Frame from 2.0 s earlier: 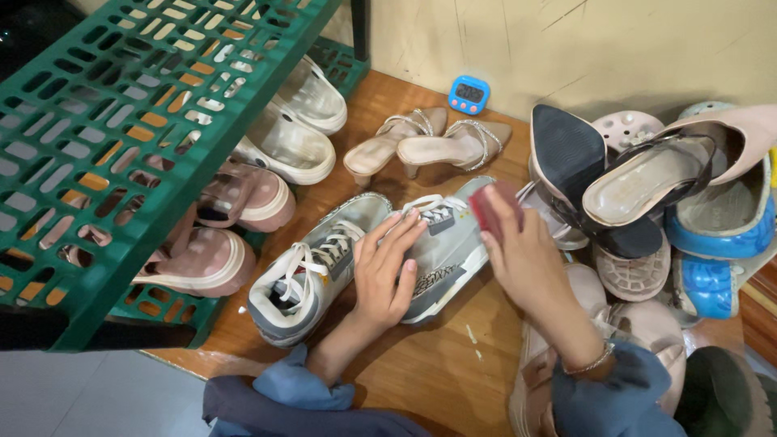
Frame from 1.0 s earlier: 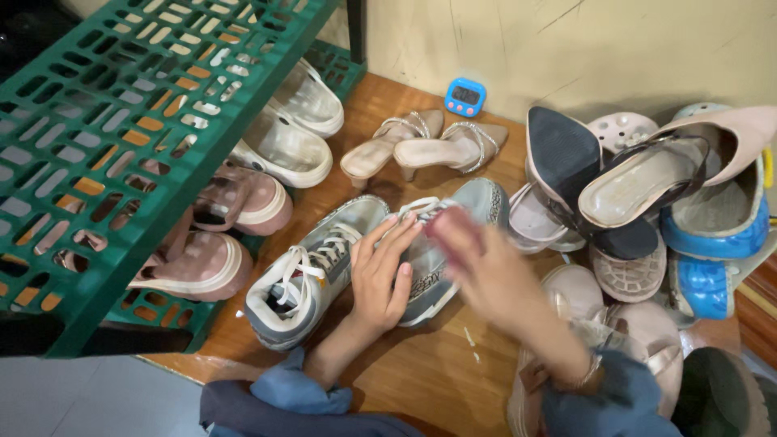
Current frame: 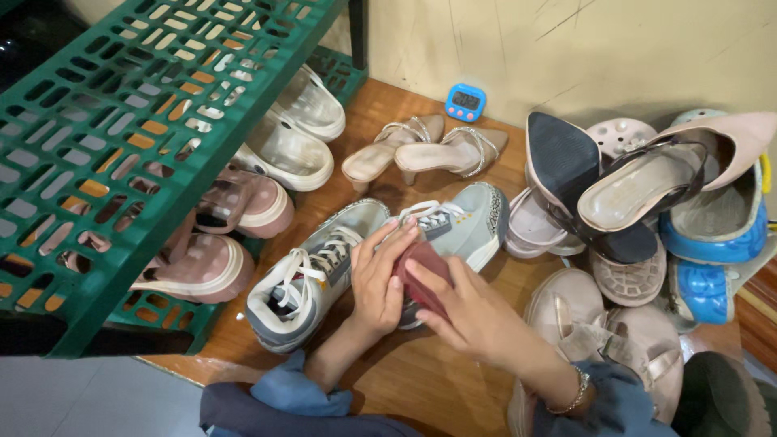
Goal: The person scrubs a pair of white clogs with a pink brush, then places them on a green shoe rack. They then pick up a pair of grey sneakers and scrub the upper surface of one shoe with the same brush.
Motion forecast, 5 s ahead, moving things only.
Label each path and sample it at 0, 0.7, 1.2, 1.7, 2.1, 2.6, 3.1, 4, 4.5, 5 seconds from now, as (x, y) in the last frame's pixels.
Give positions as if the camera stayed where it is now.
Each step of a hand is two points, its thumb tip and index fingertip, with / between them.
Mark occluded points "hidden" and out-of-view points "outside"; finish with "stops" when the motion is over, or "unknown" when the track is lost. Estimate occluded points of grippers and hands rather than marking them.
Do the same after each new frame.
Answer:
dark pink scrub brush: (424, 278) (483, 218) (464, 230) (444, 250) (460, 234) (446, 250) (433, 265) (430, 268) (440, 247) (463, 225)
right hand: (429, 301)/(422, 252) (464, 252)/(467, 200) (452, 267)/(452, 217) (438, 283)/(437, 233) (451, 273)/(451, 221) (443, 280)/(441, 232) (437, 294)/(425, 250) (433, 293)/(421, 247) (439, 278)/(430, 231) (453, 258)/(447, 213)

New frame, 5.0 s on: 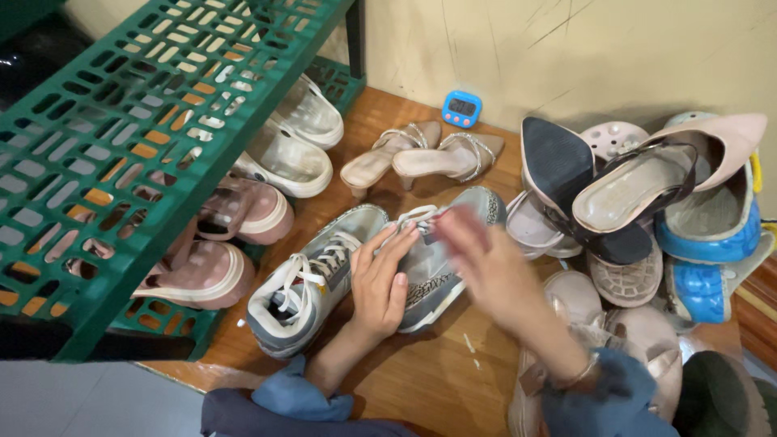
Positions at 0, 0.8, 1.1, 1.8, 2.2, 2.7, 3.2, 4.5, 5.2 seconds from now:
dark pink scrub brush: (461, 232) (419, 281) (450, 242) (454, 239) (435, 256) (453, 241) (473, 227) (456, 242) (441, 255)
left hand: (403, 273)/(411, 232) (392, 288)/(398, 229) (394, 288)/(387, 225) (392, 288)/(385, 226) (392, 289)/(388, 226) (397, 285)/(393, 227) (403, 279)/(397, 228) (403, 275)/(403, 229) (404, 272)/(402, 230)
right hand: (452, 265)/(445, 220) (428, 313)/(410, 275) (445, 277)/(438, 230) (449, 273)/(439, 228) (437, 289)/(426, 244) (450, 273)/(443, 228) (460, 260)/(458, 211) (452, 275)/(446, 230) (446, 285)/(438, 238)

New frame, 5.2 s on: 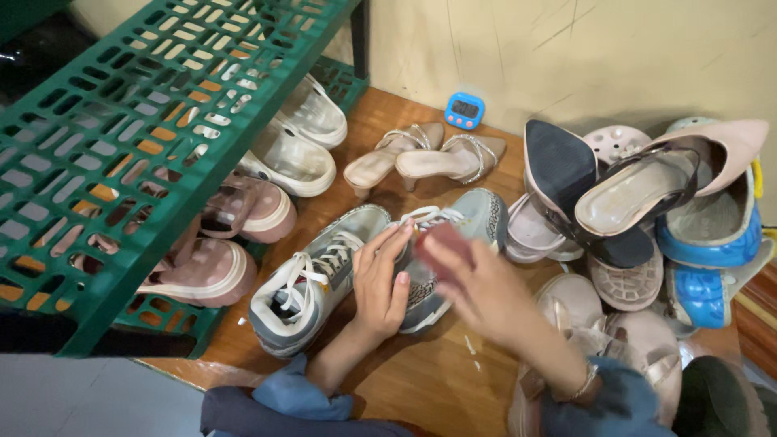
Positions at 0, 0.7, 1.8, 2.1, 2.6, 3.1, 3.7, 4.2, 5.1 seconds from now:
dark pink scrub brush: (443, 252) (460, 236) (453, 242) (482, 224) (483, 223) (470, 233) (434, 262) (455, 240) (476, 225)
left hand: (406, 270)/(405, 227) (404, 271)/(405, 227) (407, 269)/(407, 228) (408, 268)/(408, 229) (409, 267)/(422, 239) (412, 268)/(426, 240) (405, 271)/(414, 230) (403, 270)/(413, 229) (402, 270)/(409, 226)
right hand: (448, 283)/(440, 236) (455, 268)/(452, 220) (448, 278)/(443, 229) (463, 257)/(465, 207) (463, 259)/(464, 210) (456, 268)/(455, 219) (436, 291)/(429, 243) (449, 273)/(448, 224) (467, 259)/(453, 214)

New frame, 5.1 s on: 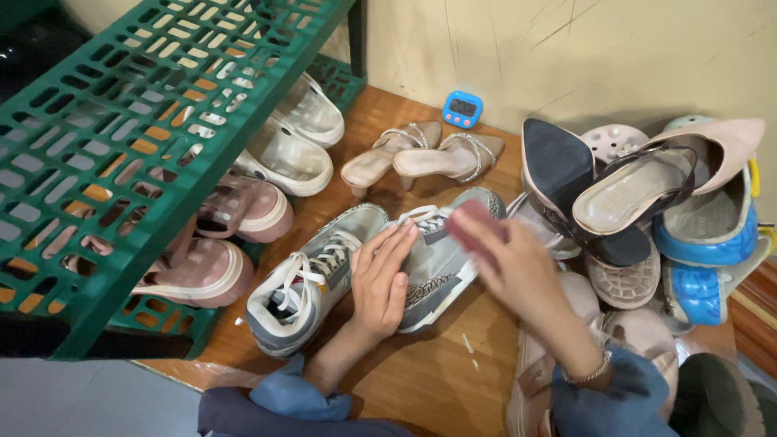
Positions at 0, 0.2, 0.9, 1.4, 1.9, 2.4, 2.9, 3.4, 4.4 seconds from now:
dark pink scrub brush: (476, 228) (463, 238) (473, 228) (480, 222) (480, 222) (471, 227) (459, 235) (447, 250) (435, 269)
right hand: (467, 261)/(453, 217) (459, 272)/(439, 236) (465, 258)/(448, 220) (471, 255)/(455, 214) (468, 257)/(456, 214) (462, 262)/(448, 223) (453, 271)/(440, 228) (446, 285)/(430, 242) (438, 299)/(422, 255)

